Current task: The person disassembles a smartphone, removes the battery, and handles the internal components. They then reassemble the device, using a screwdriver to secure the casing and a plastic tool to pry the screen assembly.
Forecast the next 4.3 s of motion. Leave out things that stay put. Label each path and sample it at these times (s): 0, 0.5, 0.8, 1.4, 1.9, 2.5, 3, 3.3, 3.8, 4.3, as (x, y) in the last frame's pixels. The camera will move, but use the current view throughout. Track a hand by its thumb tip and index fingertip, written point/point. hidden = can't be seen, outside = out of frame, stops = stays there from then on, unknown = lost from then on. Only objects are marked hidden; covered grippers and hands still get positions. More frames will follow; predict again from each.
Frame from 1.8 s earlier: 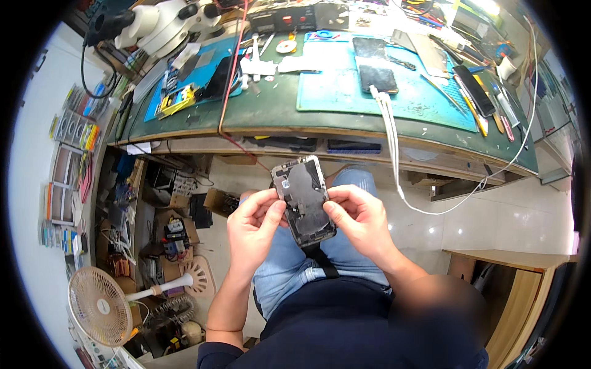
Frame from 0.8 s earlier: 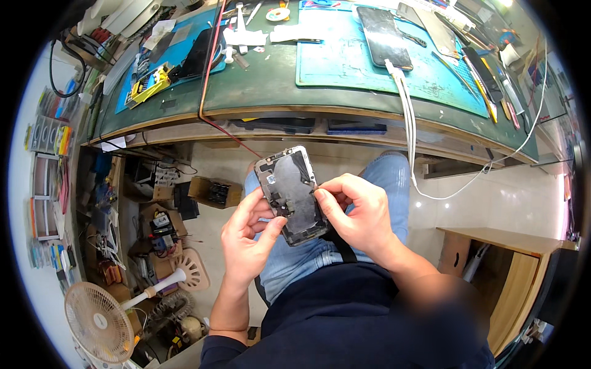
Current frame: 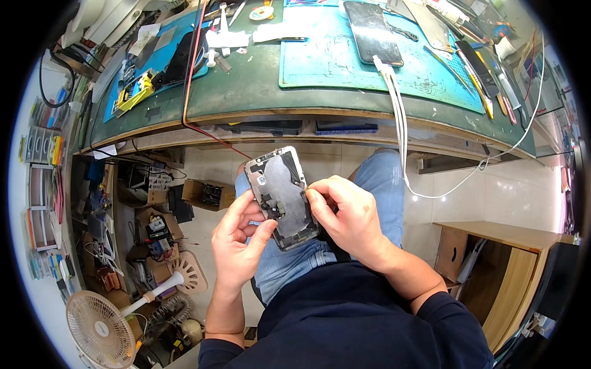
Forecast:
phone screen assembly: (283, 197) (276, 203) (270, 199) (266, 196) (272, 199) (290, 207) (329, 211) (357, 196) (405, 186) (347, 83)
left hand: (274, 224)/(253, 188) (265, 229)/(243, 190) (252, 223)/(237, 188) (266, 224)/(239, 186) (252, 218)/(245, 192) (287, 217)/(270, 193) (301, 217)/(298, 198) (333, 205)/(326, 188) (369, 189)/(362, 176) (335, 85)/(328, 80)
right hand: (313, 195)/(316, 194) (305, 201)/(304, 195) (302, 214)/(297, 190) (302, 222)/(296, 194) (306, 214)/(302, 189) (294, 223)/(300, 195) (325, 224)/(331, 189) (357, 212)/(370, 185) (402, 196)/(411, 162) (412, 56)/(415, 47)

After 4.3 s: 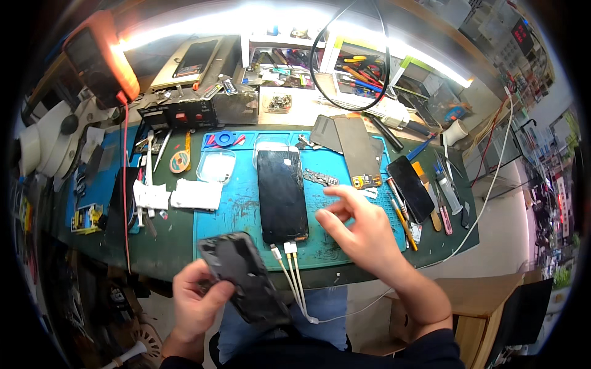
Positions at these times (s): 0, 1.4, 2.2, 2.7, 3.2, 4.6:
phone screen assembly: (242, 275) (193, 222) (210, 223) (296, 229) (239, 227) (422, 192)
dark phone with worn screen: (282, 196) (472, 207) (456, 207) (468, 213) stops
white multi-head charging cable: (312, 319) (462, 290) (435, 273) (440, 277) stops
black smartphone: (411, 188) (411, 188) (411, 188) (405, 181) (412, 179) (281, 233)
left hand: (229, 284)/(228, 270) (176, 221)/(173, 206) (192, 221)/(192, 210) (279, 233)/(282, 214) (215, 235)/(225, 213) (227, 179)/(214, 137)
right hand: (317, 222)/(328, 197) (480, 212)/(475, 211) (467, 213)/(469, 210) (418, 210)/(426, 193) (418, 202)/(431, 170) (436, 196)/(437, 188)

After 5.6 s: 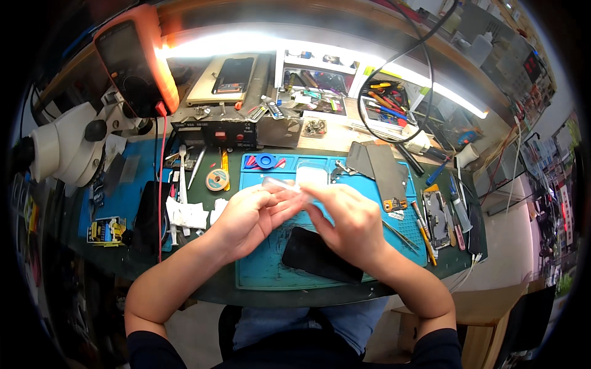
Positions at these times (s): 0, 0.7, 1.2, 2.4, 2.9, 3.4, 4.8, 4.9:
small clear plastic tray: (284, 188) (276, 210) stops
left hand: (275, 197)/(289, 186) (219, 281)/(234, 264) (150, 354)/(153, 345) unknown
right hand: (314, 205)/(312, 184) (302, 187)/(304, 172) (209, 338)/(196, 330) unknown

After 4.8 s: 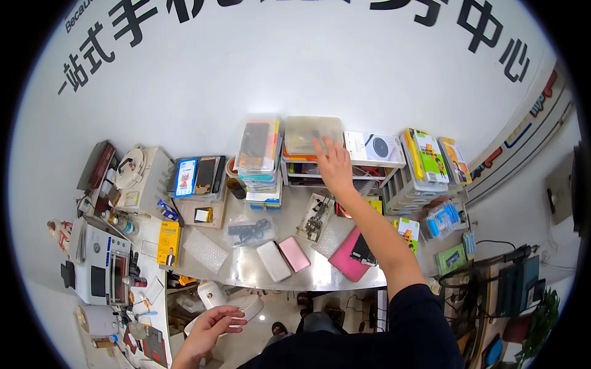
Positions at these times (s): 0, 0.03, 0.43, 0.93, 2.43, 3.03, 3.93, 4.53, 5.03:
translucent storage box lid: (313, 135) (311, 136) (313, 150) hidden hidden hidden hidden hidden hidden
left hand: (232, 317)/(241, 308) (231, 321)/(240, 312) (285, 361)/(291, 359) outside outside outside outside outside outside
right hand: (324, 161)/(316, 141) (322, 164)/(316, 144) (319, 332)/(320, 318) outside outside outside outside outside outside

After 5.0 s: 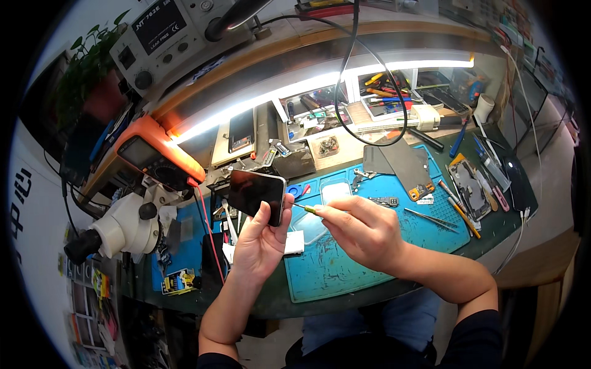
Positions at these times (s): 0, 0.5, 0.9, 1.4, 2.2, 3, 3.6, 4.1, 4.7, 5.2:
yellow precision screwdriver: (312, 210) (313, 207) (322, 207) (331, 211) (325, 212) (327, 215) (326, 216) (324, 215) (324, 217) (332, 209)
left hand: (257, 204)/(272, 190) (261, 205)/(274, 190) (274, 203)/(282, 190) (283, 207)/(290, 195) (284, 205)/(290, 194) (283, 206)/(290, 195) (283, 207)/(290, 196) (284, 206)/(290, 195) (284, 207)/(290, 196) (290, 209)/(293, 195)
right hand: (334, 221)/(321, 208) (334, 220)/(322, 208) (332, 215)/(327, 202) (329, 217)/(331, 208) (328, 209)/(329, 220) (326, 211)/(326, 224) (324, 212)/(325, 224) (322, 216)/(324, 225) (323, 216)/(325, 224) (322, 220)/(325, 214)

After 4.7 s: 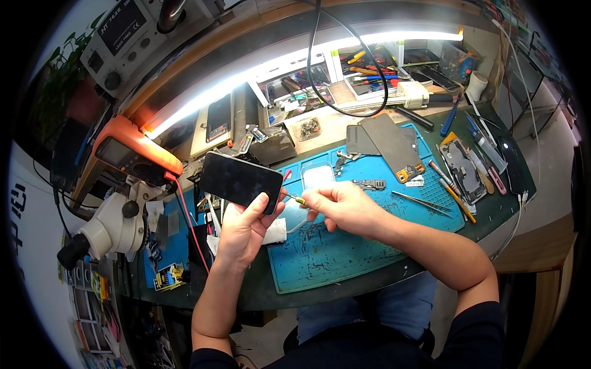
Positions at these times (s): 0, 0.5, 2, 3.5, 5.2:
yellow precision screwdriver: (306, 203) (314, 194) (293, 201) (304, 207) (297, 213)
left hand: (263, 195)/(269, 183) (268, 197)/(272, 182) (244, 190)/(253, 179) (259, 195)/(264, 183) (258, 197)/(264, 183)
right hand: (303, 203)/(308, 211) (303, 207)/(307, 200) (308, 209)/(298, 196) (302, 211)/(307, 204) (297, 206)/(299, 218)

